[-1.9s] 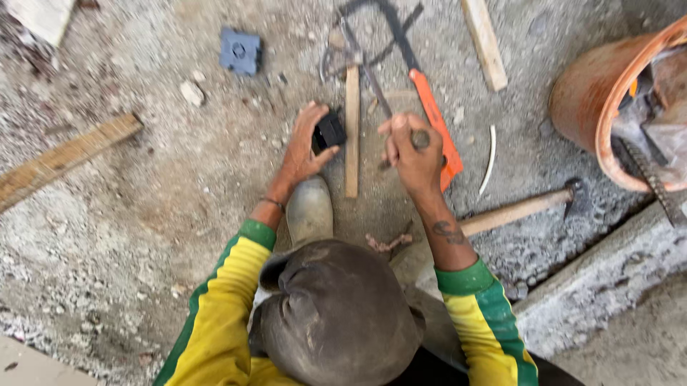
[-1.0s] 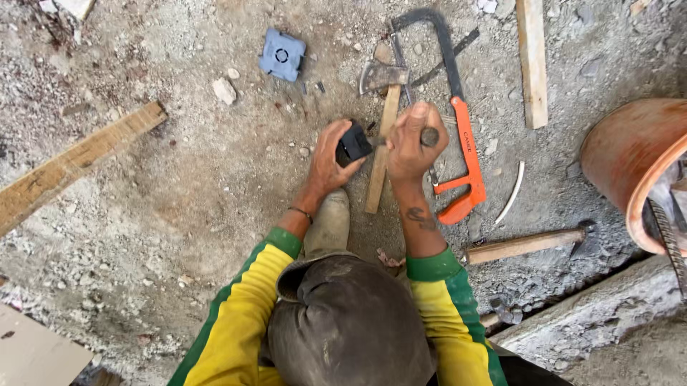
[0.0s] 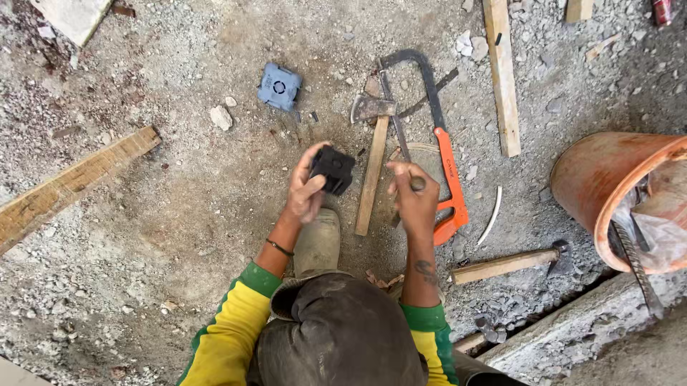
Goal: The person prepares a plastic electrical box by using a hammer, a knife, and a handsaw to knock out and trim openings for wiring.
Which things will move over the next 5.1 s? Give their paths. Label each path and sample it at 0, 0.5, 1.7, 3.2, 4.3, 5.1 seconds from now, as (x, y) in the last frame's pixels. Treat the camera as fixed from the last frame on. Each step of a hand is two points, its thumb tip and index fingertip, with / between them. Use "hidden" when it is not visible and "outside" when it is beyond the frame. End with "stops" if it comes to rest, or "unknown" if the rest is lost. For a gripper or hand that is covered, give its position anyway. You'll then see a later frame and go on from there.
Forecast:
black plastic electrical box: (333, 170) (340, 88) (361, 40) (358, 112) (399, 176) (329, 143)
steel rebar chisel: (411, 194) (427, 165) (416, 51) (396, 160) (450, 192) (406, 219)
left hand: (322, 179)/(327, 143) (360, 99)/(327, 57) (343, 12)/outside (369, 113)/(358, 67) (388, 141)/(413, 156) (333, 169)/(334, 113)
right hand: (402, 166)/(392, 166) (443, 132)/(423, 134) (436, 16)/(436, 29) (412, 183)/(422, 189) (480, 242)/(486, 224) (534, 284)/(537, 256)

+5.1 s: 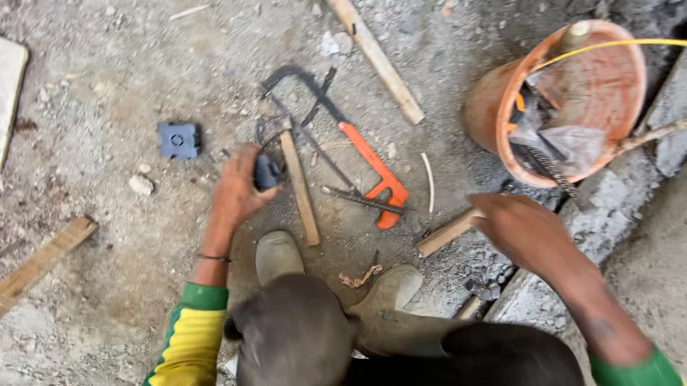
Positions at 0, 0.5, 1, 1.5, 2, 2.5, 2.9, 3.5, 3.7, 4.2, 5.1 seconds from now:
black plastic electrical box: (265, 172) (351, 219) (295, 250) (384, 227) (385, 242) (357, 242) (366, 269) (337, 235) (278, 153) (322, 152) (340, 184)
red utility knife: hidden hidden hidden hidden hidden hidden hidden (503, 335) (511, 327) (453, 280) (500, 293)
left hand: (279, 191)/(258, 146) (366, 264)/(355, 180) (279, 275)/(298, 224) (402, 245)/(388, 211) (408, 246)/(390, 216) (358, 231)/(377, 222) (354, 304)/(377, 239) (322, 260)/(347, 206) (285, 190)/(262, 126) (327, 178)/(323, 131) (496, 282)/(521, 241)
right hand: (474, 220)/(471, 195) (448, 355)/(449, 339) (402, 320)/(398, 296) (386, 288)/(388, 264) (377, 287)/(380, 267) (377, 286)/(379, 268) (396, 307)/(401, 292) (537, 383)/(527, 364) (577, 380)/(557, 351) (483, 251)/(458, 234) (514, 304)/(478, 266)

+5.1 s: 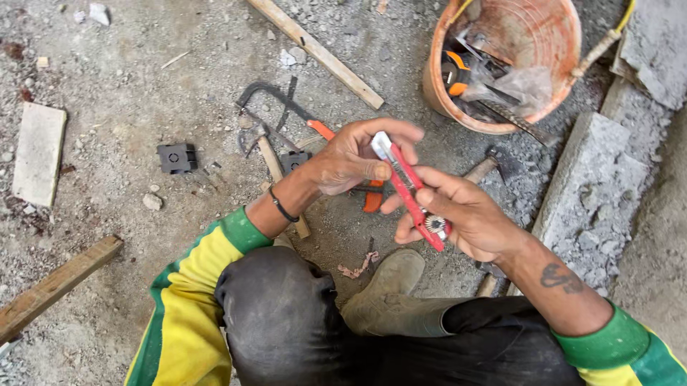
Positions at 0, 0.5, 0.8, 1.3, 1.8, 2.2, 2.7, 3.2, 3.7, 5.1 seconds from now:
black plastic electrical box: (296, 163) (296, 163) (296, 163) (296, 164) (295, 165) (247, 178) (231, 197) (216, 207) (226, 209) (231, 194)
red utility knife: (409, 191) (370, 164) (365, 171) (359, 160) (374, 157) (354, 202) (339, 233) (323, 247) (324, 240) (338, 257)
left hand: (389, 170)/(414, 132) (345, 162)/(371, 94) (340, 160)/(369, 97) (327, 156)/(344, 98) (307, 188)/(292, 144) (259, 226)/(251, 153) (203, 194)/(222, 194) (204, 228)/(229, 206) (223, 227)/(248, 187) (235, 212)/(257, 181)
right hand: (419, 193)/(391, 176) (387, 199)/(371, 171) (377, 183)/(362, 187) (361, 165)/(353, 176) (372, 161)/(363, 163) (351, 215)/(351, 198) (334, 249)/(337, 233) (324, 259)/(324, 234) (326, 248)/(331, 227) (334, 267)/(350, 261)

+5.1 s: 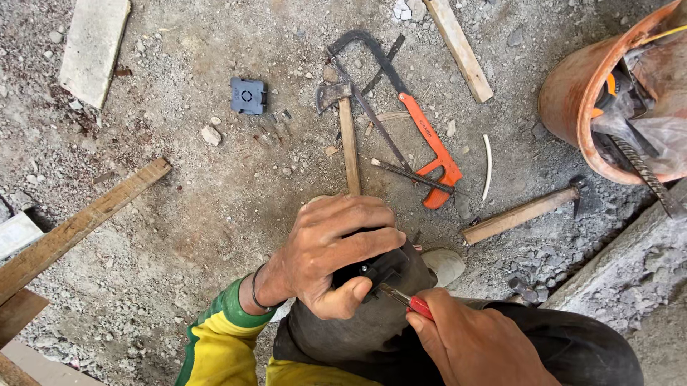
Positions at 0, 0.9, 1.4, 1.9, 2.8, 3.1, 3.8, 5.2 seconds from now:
black plastic electrical box: (376, 265) (371, 261) (372, 258) (375, 260) (362, 251) (366, 247) (359, 239) (360, 242)
red utility knife: (418, 306) (398, 305) (395, 299) (398, 300) (412, 277) (409, 273) (402, 263) (411, 270)
left hand: (368, 281)/(394, 237) (369, 266)/(390, 229) (377, 272)/(390, 225) (364, 273)/(389, 236) (361, 255)/(374, 213) (366, 252)/(376, 213) (361, 249)/(370, 211) (357, 252)/(382, 213)
right hand: (415, 320)/(429, 313) (399, 321)/(426, 322) (406, 317)/(426, 314) (406, 322)/(430, 316) (408, 291)/(431, 289) (404, 288)/(431, 294) (401, 279)/(427, 283) (408, 286)/(428, 279)

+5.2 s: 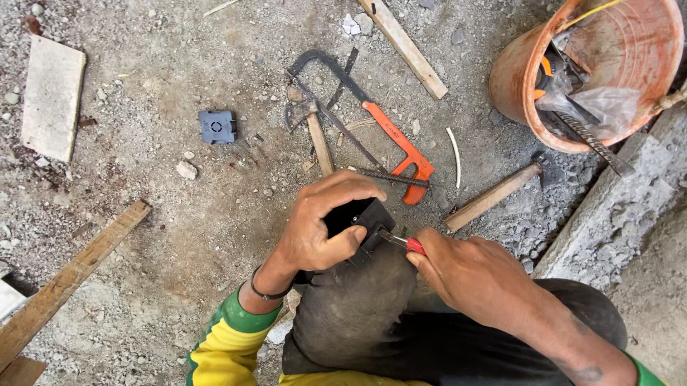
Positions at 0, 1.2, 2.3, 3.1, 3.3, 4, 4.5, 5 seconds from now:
black plastic electrical box: (361, 225) (372, 229) (357, 247) (363, 244) (363, 244) (366, 240) (381, 258) (362, 252)
red utility knife: (412, 246) (416, 240) (411, 264) (415, 253) (415, 251) (410, 247) (412, 260) (426, 294)
left hand: (359, 235)/(376, 195) (372, 237)/(384, 197) (363, 245)/(347, 201) (363, 229)/(360, 196) (362, 229)/(362, 196) (358, 229)/(361, 200) (383, 257)/(380, 218) (374, 228)/(390, 222)
right hand: (412, 261)/(429, 251) (415, 257)/(434, 242) (408, 278)/(416, 264) (412, 268)/(420, 251) (411, 266)/(418, 250) (412, 271)/(439, 265) (426, 284)/(452, 284) (435, 297)/(423, 273)

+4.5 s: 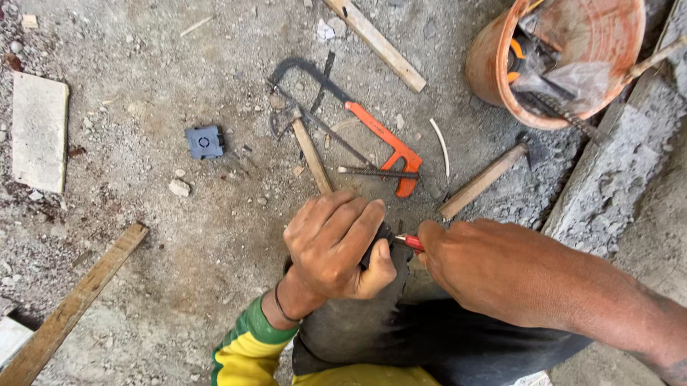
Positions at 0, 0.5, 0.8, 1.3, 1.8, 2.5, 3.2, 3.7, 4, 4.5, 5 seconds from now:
black plastic electrical box: (381, 241) (363, 240) (363, 236) (358, 236) (371, 248) (369, 248) (369, 247) (373, 249) (379, 257) (388, 252) (378, 251)
red utility knife: (412, 242) (430, 272) (449, 234) (418, 275) (403, 279) (404, 285) (400, 282) (392, 280) (393, 283) (432, 281) (632, 289)
left hand: (383, 240)/(376, 203) (372, 215)/(386, 208) (362, 218)/(379, 200) (360, 262)/(355, 223) (350, 256)/(365, 212) (351, 255)/(362, 214) (348, 256)/(362, 212) (357, 258)/(365, 218) (362, 273)/(372, 228) (380, 263)/(381, 215) (372, 263)/(370, 209)
right hand: (429, 262)/(454, 260) (439, 273)/(424, 252) (425, 244)/(429, 215) (430, 310)/(423, 248) (419, 317)/(426, 262) (416, 326)/(418, 266) (417, 320)/(418, 264) (430, 319)/(420, 266) (431, 324)/(422, 271) (455, 317)/(439, 268) (491, 322)/(476, 269)

